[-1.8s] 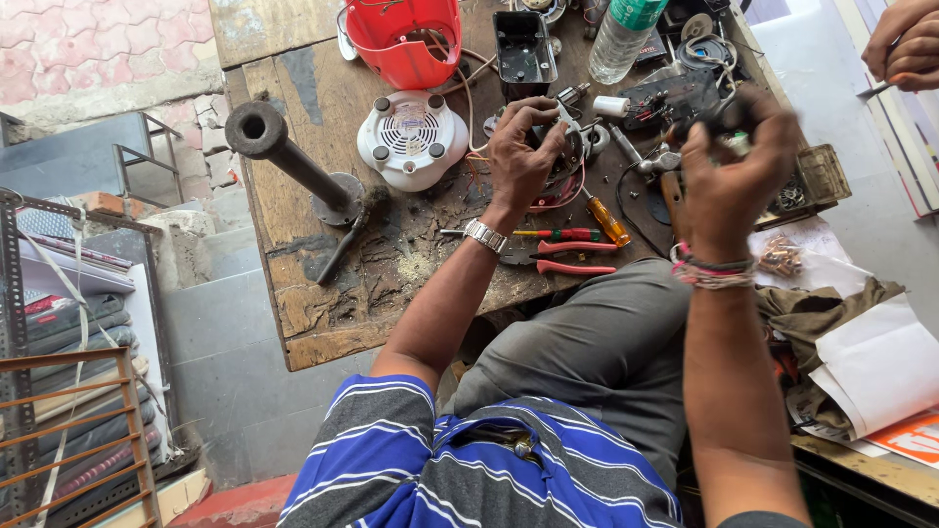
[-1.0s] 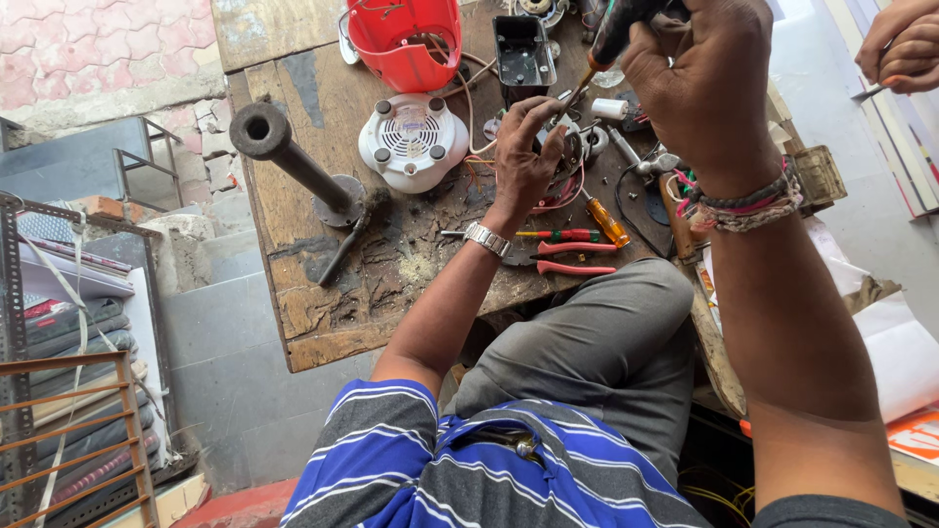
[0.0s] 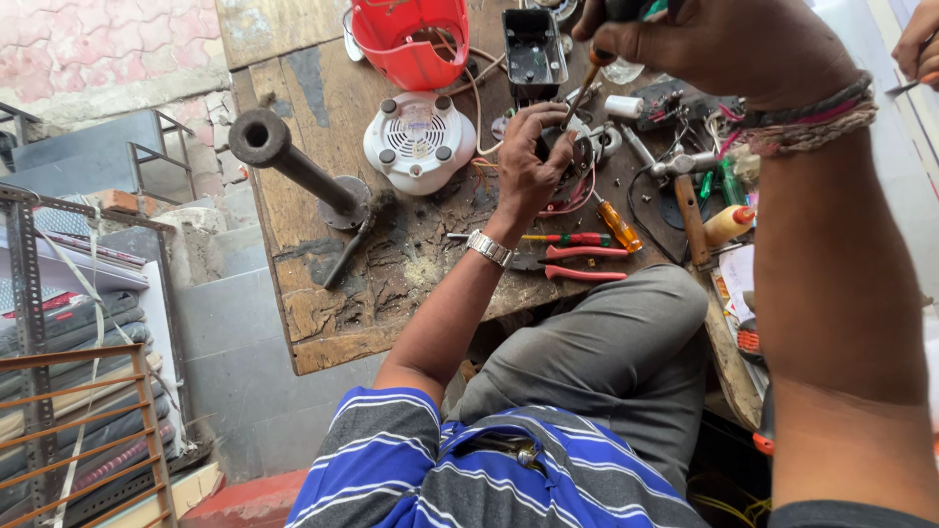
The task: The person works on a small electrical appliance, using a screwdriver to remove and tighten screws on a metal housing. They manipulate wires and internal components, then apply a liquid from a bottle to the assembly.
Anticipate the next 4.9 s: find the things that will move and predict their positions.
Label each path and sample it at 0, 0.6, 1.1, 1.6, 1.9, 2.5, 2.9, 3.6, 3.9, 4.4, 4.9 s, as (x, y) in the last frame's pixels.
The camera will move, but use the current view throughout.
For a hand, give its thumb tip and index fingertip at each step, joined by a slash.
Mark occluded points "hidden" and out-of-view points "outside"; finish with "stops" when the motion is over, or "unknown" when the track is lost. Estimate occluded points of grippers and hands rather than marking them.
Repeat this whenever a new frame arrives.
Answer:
black-handled screwdriver: (603, 60) (606, 63) (589, 61) (671, 137) (709, 172) (642, 196) stops
red-handled pliers: (563, 263) (563, 263) (563, 263) (563, 263) (563, 263) (563, 263) (555, 265) (614, 153) (600, 158) (610, 151) (596, 261)
left hand: (576, 131)/(567, 115) (573, 133)/(565, 117) (574, 128)/(564, 113) (573, 125)/(569, 111) (569, 130)/(566, 116) (566, 133)/(566, 117) (572, 132)/(567, 109) (579, 140)/(550, 69) (569, 142)/(552, 69) (565, 148)/(552, 59) (571, 151)/(569, 101)

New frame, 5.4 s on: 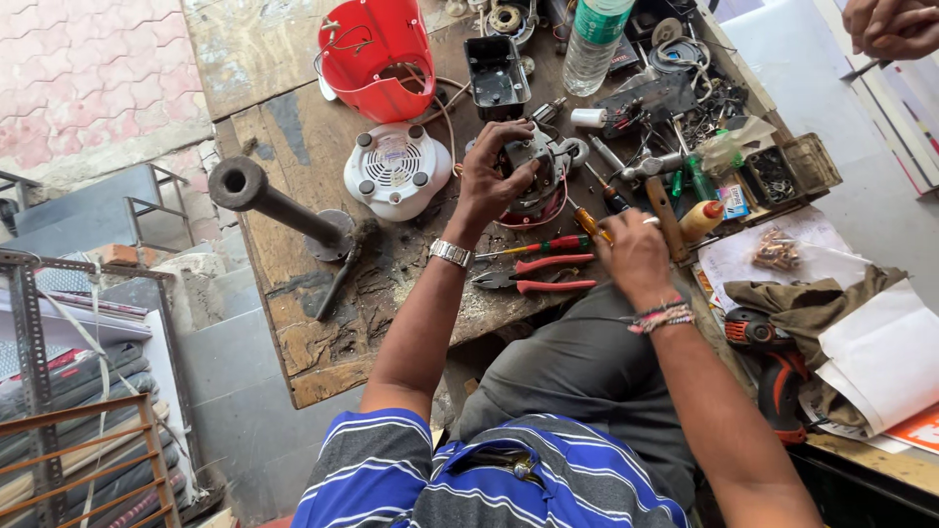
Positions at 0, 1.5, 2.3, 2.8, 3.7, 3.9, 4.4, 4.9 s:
black-handled screwdriver: (612, 195) (532, 68) (506, 86) (510, 94) (643, 188) (608, 204) (602, 218) (602, 218)
left hand: (536, 162)/(531, 132) (550, 161)/(548, 112) (548, 162)/(545, 115) (549, 159)/(537, 119) (540, 148)/(539, 134) (538, 149)/(540, 136) (535, 130)/(533, 115) (533, 116)/(532, 102)
right hand: (579, 240)/(587, 221) (552, 48)/outside (513, 68)/outside (507, 64)/(586, 11) (621, 184)/(684, 176) (606, 224)/(635, 201) (527, 179)/(563, 131) (517, 169)/(576, 110)

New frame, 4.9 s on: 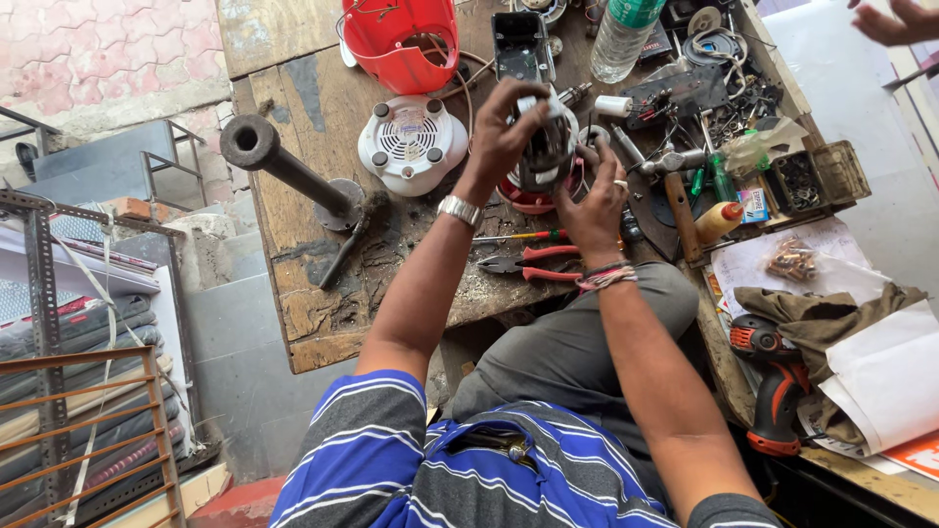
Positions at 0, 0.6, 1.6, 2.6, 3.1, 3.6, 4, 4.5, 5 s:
metal motor assembly with wires: (541, 142) (541, 149) (541, 143) (560, 152) (561, 148) (564, 154) (540, 133) (531, 129) (531, 121)
left hand: (556, 99)/(556, 84) (532, 203)/(514, 176) (574, 167)/(477, 64) (560, 172)/(492, 87) (562, 174)/(496, 85) (561, 176)/(500, 93) (565, 172)/(492, 83) (565, 155)/(469, 69) (562, 147)/(473, 59)
right hand: (534, 152)/(601, 95) (593, 182)/(634, 135) (583, 196)/(593, 162) (562, 212)/(590, 166) (601, 203)/(620, 159) (590, 205)/(616, 163) (596, 206)/(636, 164) (617, 210)/(653, 177) (626, 208)/(636, 195)

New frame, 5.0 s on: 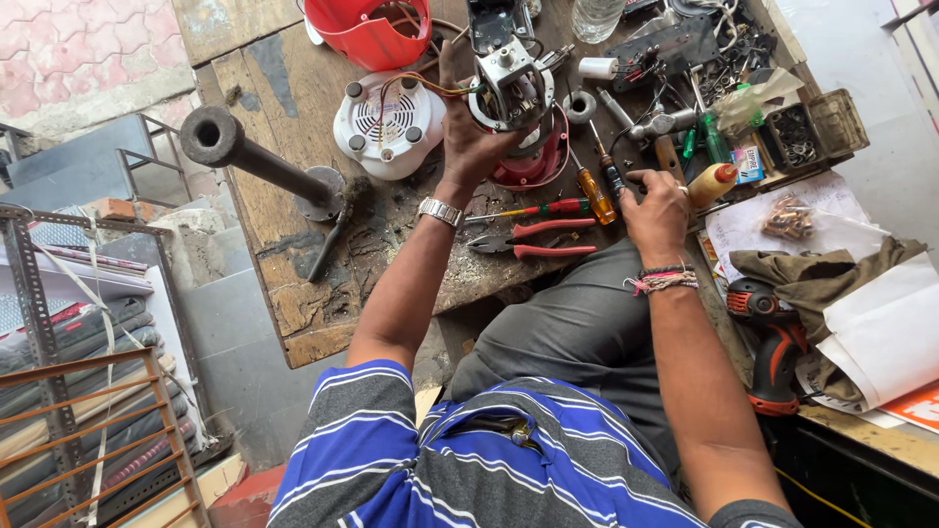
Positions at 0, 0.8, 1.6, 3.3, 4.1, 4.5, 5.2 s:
black-handled screwdriver: (610, 170) (608, 169) (642, 119) (537, 20) (540, 20) (688, 97) (612, 180)
metal motor assembly with wires: (512, 91) (510, 95) (529, 122) (536, 123) (533, 125) stops
left hand: (547, 116)/(445, 28) (549, 122)/(445, 31) (518, 128)/(490, 93) (547, 98)/(541, 86) (544, 100)/(542, 80) (540, 100)/(540, 81) (543, 138)/(507, 44)
right hand: (616, 176)/(627, 161) (600, 186)/(623, 162) (642, 123)/(665, 87) (564, 2)/outside outside (672, 87)/(734, 52) (538, 263)/(533, 231)

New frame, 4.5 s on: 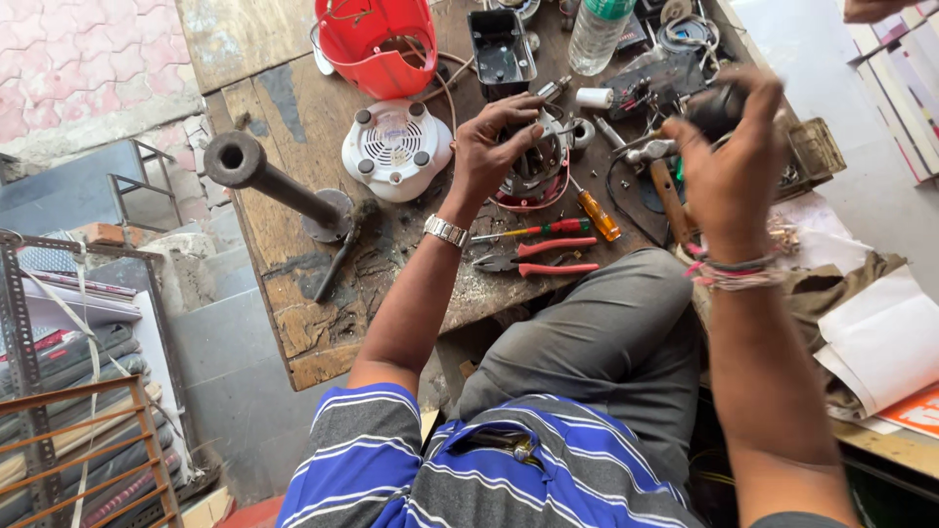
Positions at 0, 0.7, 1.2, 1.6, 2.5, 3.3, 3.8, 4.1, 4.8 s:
black-handled screwdriver: (687, 123) (610, 202) stops
red-handled pliers: (536, 260) (531, 260) (557, 254) (610, 112) (593, 120) (583, 117) (584, 139) (588, 127) (584, 144)
left hand: (542, 127)/(542, 109) (545, 162)/(511, 75) (548, 169)/(511, 77) (549, 169)/(517, 76) (547, 171)/(518, 79) (546, 174)/(514, 81) (547, 169)/(516, 77) (544, 171)/(521, 74) (545, 179)/(509, 79)
right hand: (668, 115)/(725, 83) (541, 282)/(536, 251) (576, 262)/(572, 259) (632, 133)/(627, 116) (628, 133)/(601, 114) (604, 129)/(593, 114) (600, 164)/(606, 144) (604, 146)/(616, 132) (610, 179)/(605, 159)

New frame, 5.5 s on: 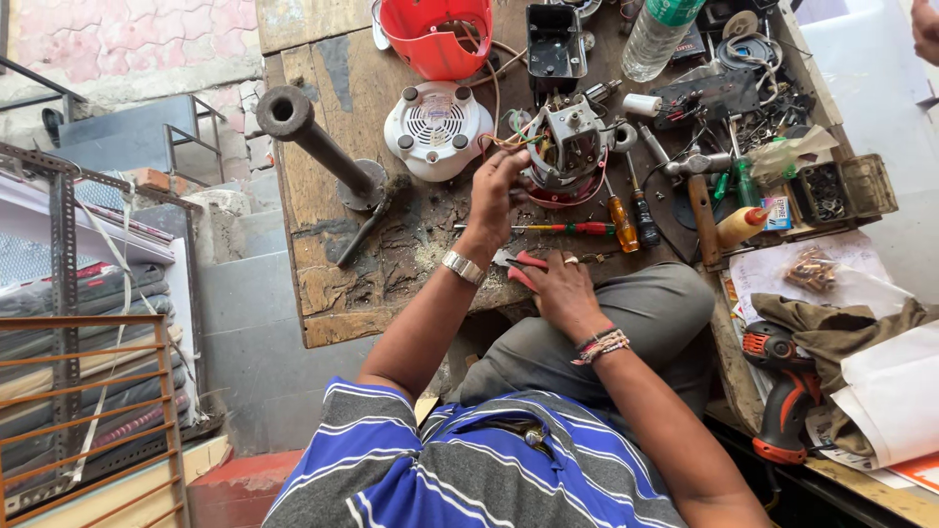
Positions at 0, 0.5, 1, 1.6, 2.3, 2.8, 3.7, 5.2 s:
metal motor assembly with wires: (565, 142) (562, 145) (565, 142) (565, 142) (565, 144) (549, 100) (544, 107) (551, 142)
wooden-handled hammer: (701, 205) (701, 205) (701, 205) (701, 205) (701, 205) (705, 182) (716, 130) (693, 203)
round red plastic cover: (563, 179) (563, 179) (563, 179) (563, 179) (563, 179) (574, 156) (541, 207) (541, 207)
left hand: (524, 148)/(529, 150) (517, 118)/(511, 111) (506, 75)/(498, 64) (425, 28)/(421, 4) (577, 186)/(517, 92) (581, 123)/(494, 29) (521, 78)/(525, 68) (528, 137)/(511, 99)
right hand: (527, 289)/(515, 257) (597, 99)/(622, 68) (626, 52)/(644, 7) (679, 64)/(689, 9) (575, 250)/(573, 231) (677, 207)/(688, 173) (689, 170)/(748, 128) (603, 197)/(635, 153)

